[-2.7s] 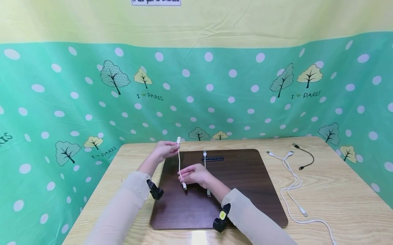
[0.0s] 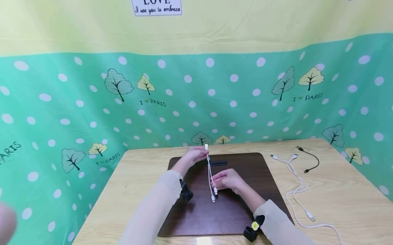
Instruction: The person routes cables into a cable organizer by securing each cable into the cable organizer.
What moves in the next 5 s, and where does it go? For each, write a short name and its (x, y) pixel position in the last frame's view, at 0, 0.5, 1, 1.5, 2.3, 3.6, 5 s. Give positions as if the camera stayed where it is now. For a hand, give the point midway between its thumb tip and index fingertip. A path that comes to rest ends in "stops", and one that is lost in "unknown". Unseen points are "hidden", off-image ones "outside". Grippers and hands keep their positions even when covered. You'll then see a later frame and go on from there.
short white USB cable: (210, 170) (213, 171) (214, 170) (214, 172) (215, 174) (214, 176) (214, 179)
right hand: (211, 184) (213, 184) (214, 185) (214, 186) (216, 187) (215, 188) (225, 180)

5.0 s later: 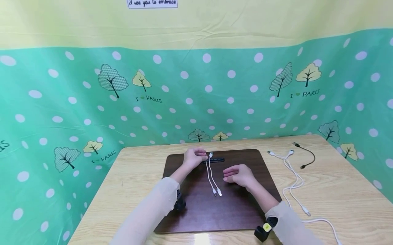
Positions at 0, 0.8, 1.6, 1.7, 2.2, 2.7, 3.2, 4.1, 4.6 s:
medium white USB cable: (296, 179) (296, 179) (296, 179) (296, 179) (294, 176) (291, 175) (275, 182) (262, 182) (255, 178)
left hand: (204, 155) (213, 159) (220, 167) (220, 168) (222, 165) (222, 164) (225, 164) (255, 169) (255, 172)
right hand: (222, 177) (247, 167) (271, 155) (274, 154) (276, 156) (274, 155) (265, 153) (249, 148) (246, 149)

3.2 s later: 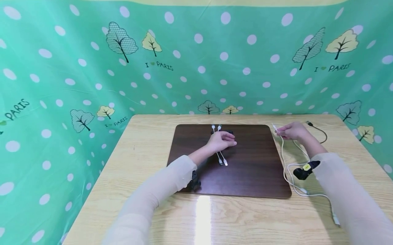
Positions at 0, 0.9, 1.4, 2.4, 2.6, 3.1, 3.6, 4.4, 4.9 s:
medium white USB cable: (284, 162) (271, 161) (264, 156) (252, 160) (249, 161) (242, 160) (230, 160) (226, 160) (224, 159)
left hand: (234, 141) (264, 148) (264, 150) (254, 159) (251, 159) (244, 158) (232, 159) (228, 159) (226, 158)
right hand: (277, 133) (261, 126) (258, 128) (253, 130) (251, 130) (247, 128) (239, 129) (229, 128) (226, 128)

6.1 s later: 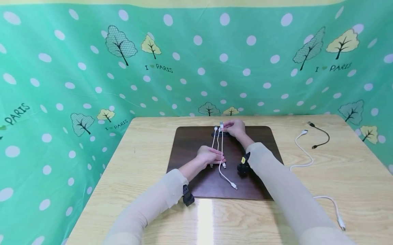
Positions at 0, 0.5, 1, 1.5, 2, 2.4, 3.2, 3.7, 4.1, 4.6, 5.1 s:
long white USB cable: (293, 167) (293, 167) (293, 167) (293, 167) (293, 167) (293, 167) (293, 167) (293, 167) (293, 167) (293, 167) (288, 185)
left hand: (222, 157) (222, 158) (222, 157) (222, 161) (222, 165) (221, 164) (229, 149) (233, 149) (235, 150) (242, 151) (248, 151)
right hand: (221, 128) (221, 128) (220, 129) (220, 129) (220, 130) (223, 127) (247, 122) (276, 122) (295, 127) (303, 131) (305, 141)

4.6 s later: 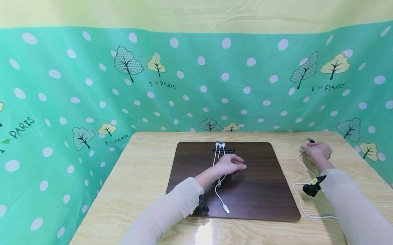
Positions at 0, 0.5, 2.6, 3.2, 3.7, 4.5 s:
long white USB cable: (298, 198) (297, 196) (278, 188) (274, 189) (265, 191) (254, 195)
left hand: (243, 165) (250, 165) (283, 177) (279, 179) (270, 181) (257, 184)
right hand: (303, 145) (305, 155) (276, 133) (272, 127) unknown

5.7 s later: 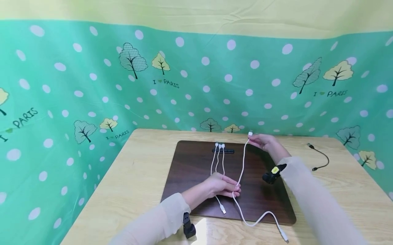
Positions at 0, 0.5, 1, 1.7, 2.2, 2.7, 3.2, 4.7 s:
long white USB cable: (235, 200) (231, 200) (224, 199) (224, 202) (228, 199) (228, 196) (230, 198) (226, 202)
left hand: (238, 189) (233, 190) (226, 188) (224, 189) (228, 184) (233, 183) (234, 187) (228, 193)
right hand: (248, 136) (243, 138) (238, 137) (229, 139) (228, 137) (228, 139) (228, 141) (225, 144)

